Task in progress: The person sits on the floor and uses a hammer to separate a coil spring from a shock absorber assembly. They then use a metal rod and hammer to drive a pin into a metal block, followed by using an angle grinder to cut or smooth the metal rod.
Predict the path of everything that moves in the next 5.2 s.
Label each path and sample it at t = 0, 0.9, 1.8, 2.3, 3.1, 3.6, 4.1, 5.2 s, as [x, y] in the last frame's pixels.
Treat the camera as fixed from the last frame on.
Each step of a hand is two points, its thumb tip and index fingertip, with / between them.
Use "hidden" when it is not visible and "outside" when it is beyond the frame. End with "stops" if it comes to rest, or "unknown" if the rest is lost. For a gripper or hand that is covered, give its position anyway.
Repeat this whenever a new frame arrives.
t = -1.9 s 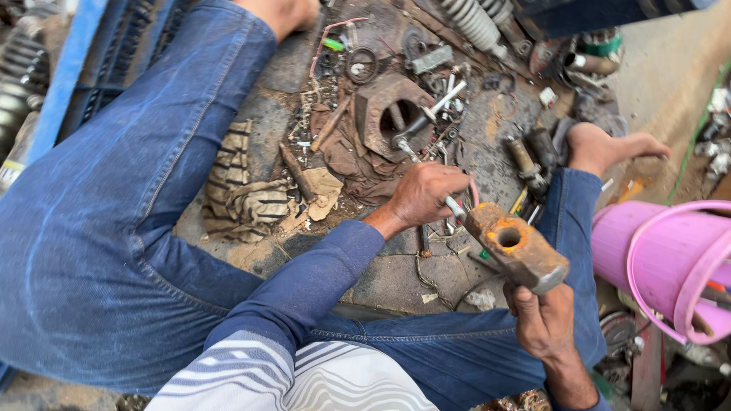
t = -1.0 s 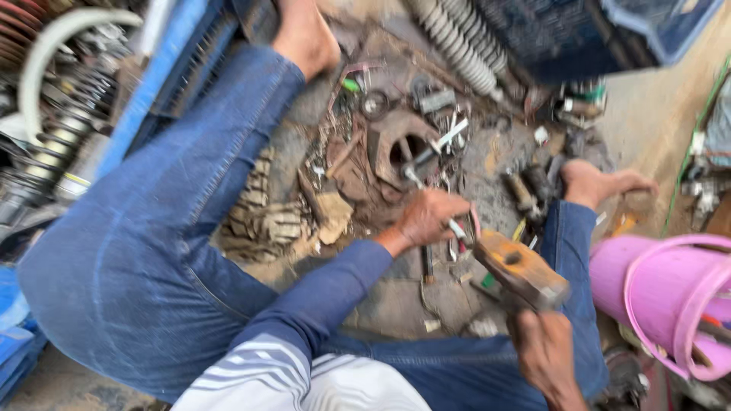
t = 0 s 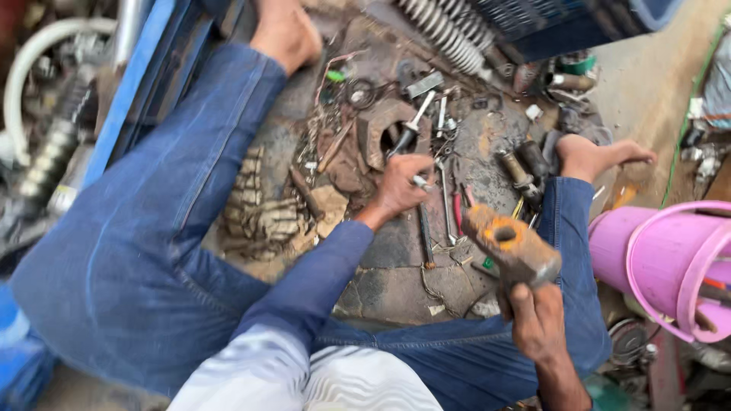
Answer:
rusty metal-handled hammer: [516, 260] [439, 232] [431, 218] stops
long thin steel rod: [409, 174] [366, 173] [357, 188] [359, 183] [408, 168] stops
black shock absorber damper with chrome shaft: [410, 128] [460, 173] [465, 172] [509, 225] [498, 225] [547, 259] [496, 234] [427, 157]
left hand: [429, 175]/[425, 172] [348, 148]/[347, 162] [361, 164]/[357, 160] [366, 168]/[354, 157] [439, 220]/[437, 206] [464, 225]/[464, 223] [453, 194]/[464, 167] [395, 161]/[394, 146]
right hand: [520, 285]/[511, 305] [440, 223]/[438, 232] [412, 178]/[410, 182] [437, 239]/[432, 233] [432, 249]/[433, 241] [468, 270]/[458, 255] [620, 332]/[633, 333] [464, 262]/[477, 260]

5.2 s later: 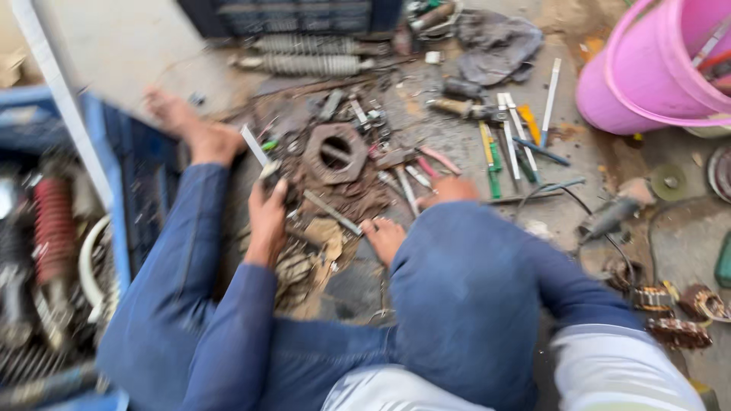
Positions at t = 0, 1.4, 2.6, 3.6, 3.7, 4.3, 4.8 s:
rusty metal-handled hammer: [405, 185] [409, 99] [438, 97] stops
black shock absorber damper with chrome shaft: [270, 171] [294, 176] [323, 168] [331, 162] stops
angle grinder with green disc: [621, 208] [621, 208] [675, 157] [437, 142] [443, 139] [466, 142] [470, 145]
left hand: [283, 184]/[279, 174] [299, 190]/[300, 184] [329, 185]/[326, 172] [327, 176]/[323, 179] [332, 179]/[327, 186] [331, 178]/[330, 179] [322, 182]/[323, 181]
right hand: [421, 205]/[436, 193] [429, 112]/[443, 101] [632, 176]/[661, 177] [431, 170]/[441, 154] [436, 163]/[448, 141] [458, 163]/[467, 148] [463, 166]/[481, 151]

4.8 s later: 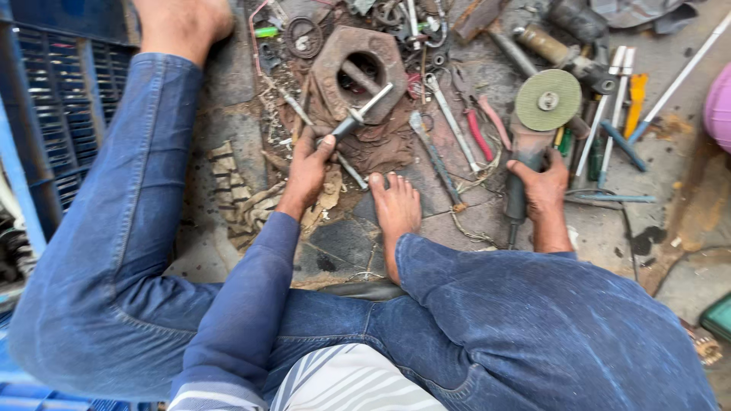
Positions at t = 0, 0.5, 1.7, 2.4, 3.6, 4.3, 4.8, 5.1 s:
black shock absorber damper with chrome shaft: [353, 118] [354, 118] [354, 116] [350, 120] [342, 165] [380, 106] [373, 99] [370, 101]
pliers with red and pink handles: [476, 112] [476, 112] [470, 139] [416, 173] [380, 208] [352, 148] [340, 149] [336, 146]
left hand: [330, 139]/[331, 135] [326, 129]/[328, 129] [316, 124]/[329, 129] [304, 109]/[319, 121] [349, 103]/[344, 130] [354, 164]/[348, 150] [359, 174]/[334, 156] [349, 174]/[340, 165]
right hand: [510, 162]/[538, 144] [520, 170]/[553, 159] [461, 169]/[458, 143] [425, 200]/[420, 186] [399, 215]/[385, 187] [351, 176]/[357, 163] [398, 134]/[399, 117] [401, 105]/[396, 82]

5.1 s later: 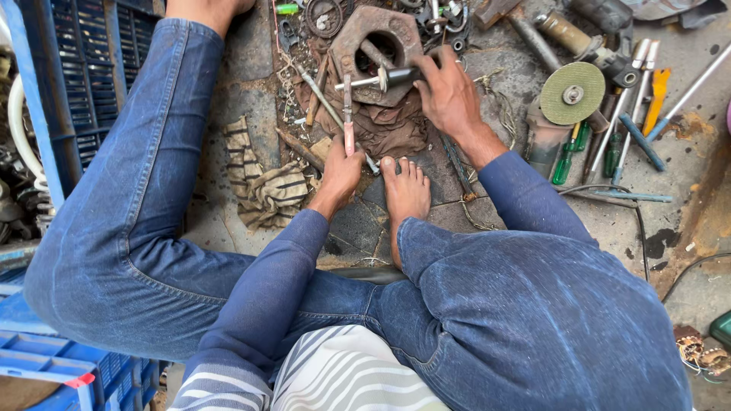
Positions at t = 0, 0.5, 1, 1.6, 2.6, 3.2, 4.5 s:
long thin steel rod: [333, 114] [333, 114] [333, 114] [333, 114] [333, 114] [333, 114] [337, 129]
black shock absorber damper with chrome shaft: [386, 79] [385, 93] [394, 84] [388, 76] [381, 62] [373, 58] [380, 59]
pliers with red and pink handles: [348, 123] [343, 115] [344, 92] [336, 74] [323, 58] stops
left hand: [358, 153]/[350, 143] [350, 146]/[332, 117] [332, 132]/[329, 111] [334, 102]/[319, 93] [315, 89]/[304, 72] [313, 90]/[306, 75] [308, 84]/[304, 74]
right hand: [417, 84]/[414, 60] [404, 113]/[420, 100] [406, 110]/[420, 99] [407, 108]/[412, 92] [401, 96]/[406, 78] [395, 92]/[400, 75] [357, 168]/[365, 159]

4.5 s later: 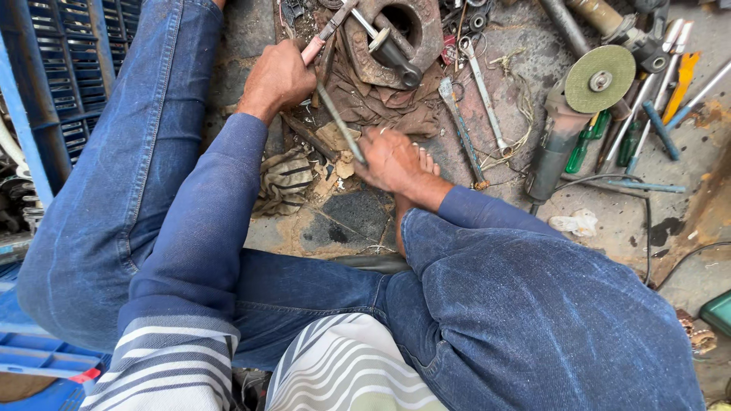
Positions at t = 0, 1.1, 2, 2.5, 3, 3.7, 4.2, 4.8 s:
long thin steel rod: [337, 119] [339, 140] stops
black shock absorber damper with chrome shaft: [382, 42] [373, 39] [375, 35] [384, 40] [381, 41] [388, 49] stops
angle grinder with green disc: [568, 123] [568, 118] [536, 87] [644, 28] [632, 65] [592, 67] [532, 81] [514, 99]
pliers with red and pink handles: [319, 41] [312, 37] [313, 39] [323, 43] [321, 45] [330, 51] stops
left hand: [304, 72]/[300, 61] [306, 65]/[301, 62] [315, 60]/[303, 58] [328, 71]/[312, 70] [330, 73]/[315, 64] [334, 74]/[317, 72] [331, 72]/[319, 71] [328, 71]/[316, 79]
right hand: [358, 160]/[366, 151] [543, 125]/[569, 115] [508, 122]/[522, 82] [583, 86]/[603, 43] [685, 95]/[608, 60] [661, 64]/[572, 67] [573, 75]/[517, 90] [549, 83]/[507, 106]

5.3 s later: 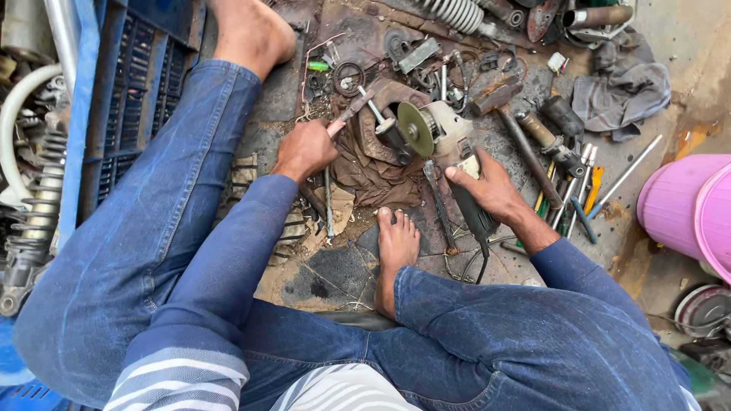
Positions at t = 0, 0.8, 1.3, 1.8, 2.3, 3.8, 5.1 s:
angle grinder with green disc: [456, 158] [457, 147] [458, 145] [460, 146] [462, 147] [460, 142] [460, 138]
right hand: [449, 171]/[471, 149] [448, 159]/[472, 139] [448, 155]/[470, 137] [448, 158]/[474, 131] [449, 160]/[473, 140] [447, 158]/[475, 133] [445, 155]/[471, 133]

